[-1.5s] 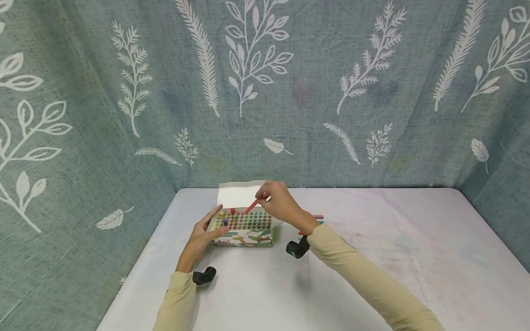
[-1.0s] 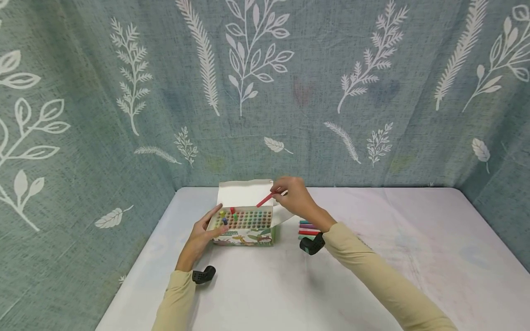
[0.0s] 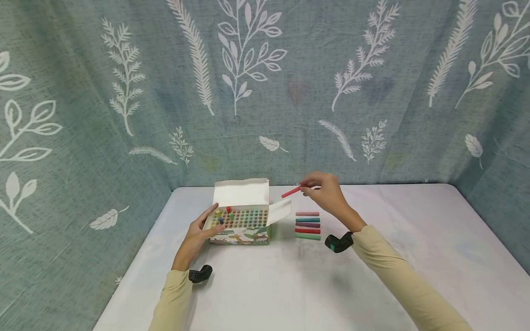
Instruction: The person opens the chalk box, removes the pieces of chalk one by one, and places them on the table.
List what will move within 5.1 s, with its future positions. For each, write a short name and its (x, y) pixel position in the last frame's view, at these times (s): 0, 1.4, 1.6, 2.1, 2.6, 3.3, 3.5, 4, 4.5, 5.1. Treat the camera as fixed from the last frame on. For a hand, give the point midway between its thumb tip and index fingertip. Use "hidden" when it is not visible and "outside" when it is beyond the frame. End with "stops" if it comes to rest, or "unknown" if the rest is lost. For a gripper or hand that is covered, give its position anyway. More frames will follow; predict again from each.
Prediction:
coral red chalk stick: (291, 191) (329, 204) (332, 207) (337, 212) stops
right hand: (290, 187) (328, 201) (331, 203) (336, 209) (336, 212) (335, 210) (330, 206) (305, 194) (279, 191) (254, 196)

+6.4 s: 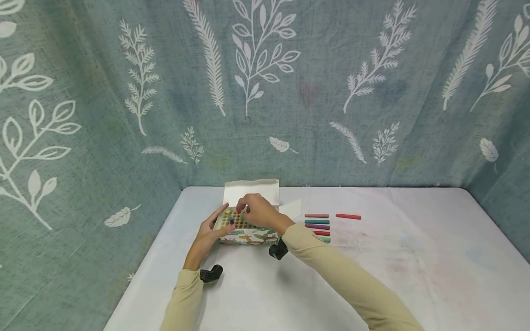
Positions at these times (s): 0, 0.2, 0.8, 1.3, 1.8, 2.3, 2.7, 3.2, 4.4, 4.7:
light green chalk stick: hidden hidden hidden hidden hidden (247, 211) (258, 204) (271, 201) (316, 194) (326, 196)
right hand: (230, 212) (228, 216) (229, 218) (230, 216) (228, 209) (238, 203) (250, 198) (265, 192) (315, 186) (325, 189)

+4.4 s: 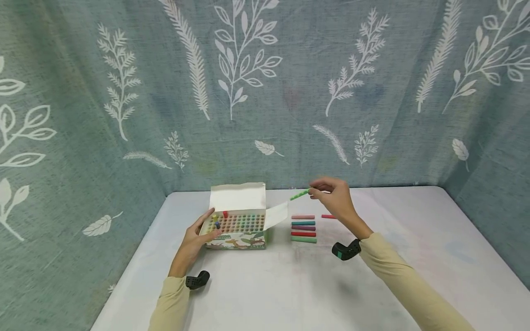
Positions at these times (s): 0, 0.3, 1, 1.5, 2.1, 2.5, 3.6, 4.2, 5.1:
light green chalk stick: (300, 195) (310, 197) (320, 197) (327, 203) (333, 214) (336, 220) stops
right hand: (299, 187) (309, 190) (320, 192) (326, 198) (332, 209) (336, 217) (333, 218) (308, 201) (255, 198)

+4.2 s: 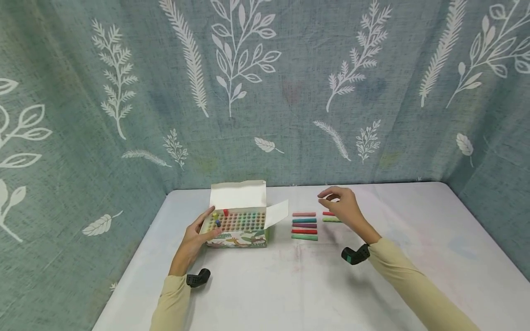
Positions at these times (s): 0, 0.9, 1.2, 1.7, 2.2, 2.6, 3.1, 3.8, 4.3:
dark blue chalk stick: (218, 223) (218, 223) (218, 223) (218, 223) hidden hidden hidden (229, 200) (245, 195)
right hand: (308, 199) (254, 197) (237, 203) (213, 214) (206, 223) (205, 223) (205, 216) (217, 191) (235, 185)

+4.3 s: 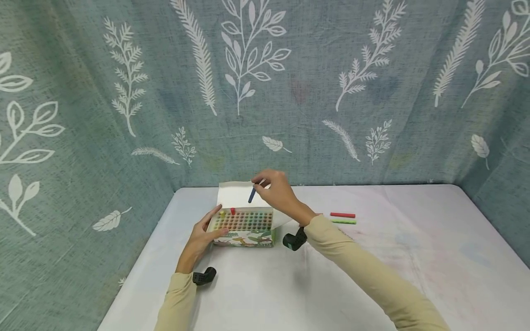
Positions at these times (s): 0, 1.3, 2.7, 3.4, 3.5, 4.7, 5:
dark blue chalk stick: (253, 194) (297, 198) (340, 217) (346, 228) stops
right hand: (243, 184) (295, 189) (339, 210) (345, 226) (345, 227) (333, 216) (320, 208)

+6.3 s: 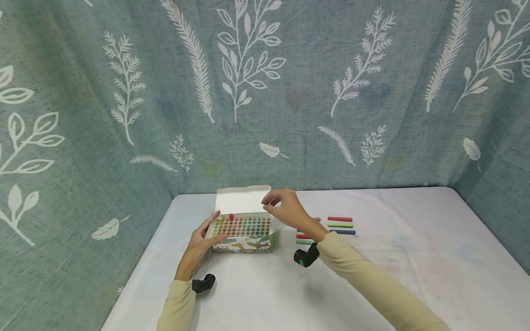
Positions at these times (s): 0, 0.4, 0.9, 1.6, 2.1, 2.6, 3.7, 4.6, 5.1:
bright red chalk stick: (231, 217) (231, 217) (231, 216) hidden hidden (235, 205) (267, 197) (300, 202) (319, 207)
right hand: (253, 206) (234, 210) (221, 216) (219, 214) (218, 208) (223, 197) (259, 189) (295, 194) (316, 200)

